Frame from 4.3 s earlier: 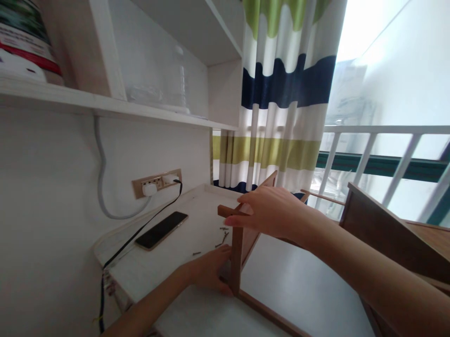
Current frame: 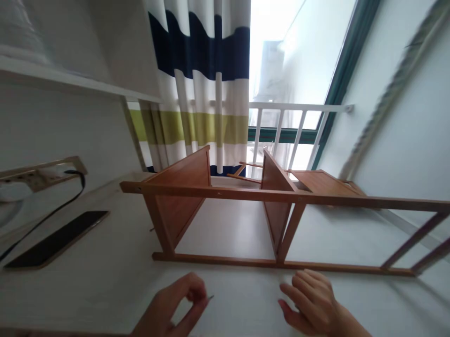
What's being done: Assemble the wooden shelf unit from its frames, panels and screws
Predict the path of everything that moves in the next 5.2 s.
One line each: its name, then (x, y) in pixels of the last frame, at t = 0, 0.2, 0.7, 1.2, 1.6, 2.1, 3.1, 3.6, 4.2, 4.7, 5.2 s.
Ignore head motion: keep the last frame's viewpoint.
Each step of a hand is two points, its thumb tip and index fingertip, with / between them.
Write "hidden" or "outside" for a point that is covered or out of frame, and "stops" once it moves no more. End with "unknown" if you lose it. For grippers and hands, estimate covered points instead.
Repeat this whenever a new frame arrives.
right hand: (284, 298)/(280, 291) (285, 296)/(286, 283) (295, 299)/(291, 293) (302, 250)/(299, 254) (289, 248)/(287, 249) stops

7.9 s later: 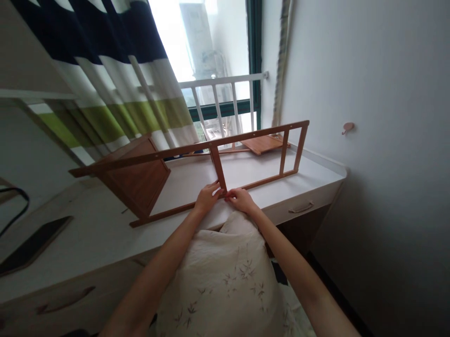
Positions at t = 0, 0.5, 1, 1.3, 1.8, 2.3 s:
wooden ladder-shaped side frame: (218, 168) (220, 169) (220, 168) (220, 169) (225, 170) (234, 172)

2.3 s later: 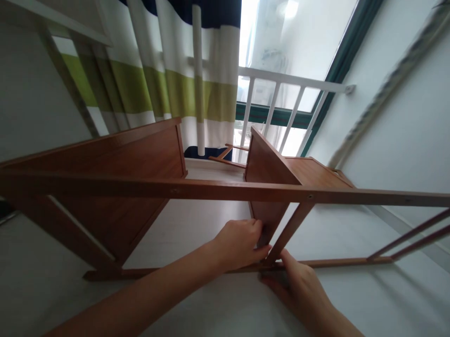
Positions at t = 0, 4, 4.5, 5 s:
wooden ladder-shaped side frame: (292, 227) hidden hidden (266, 230)
left hand: (271, 248)/(259, 237) (264, 244)/(267, 232) stops

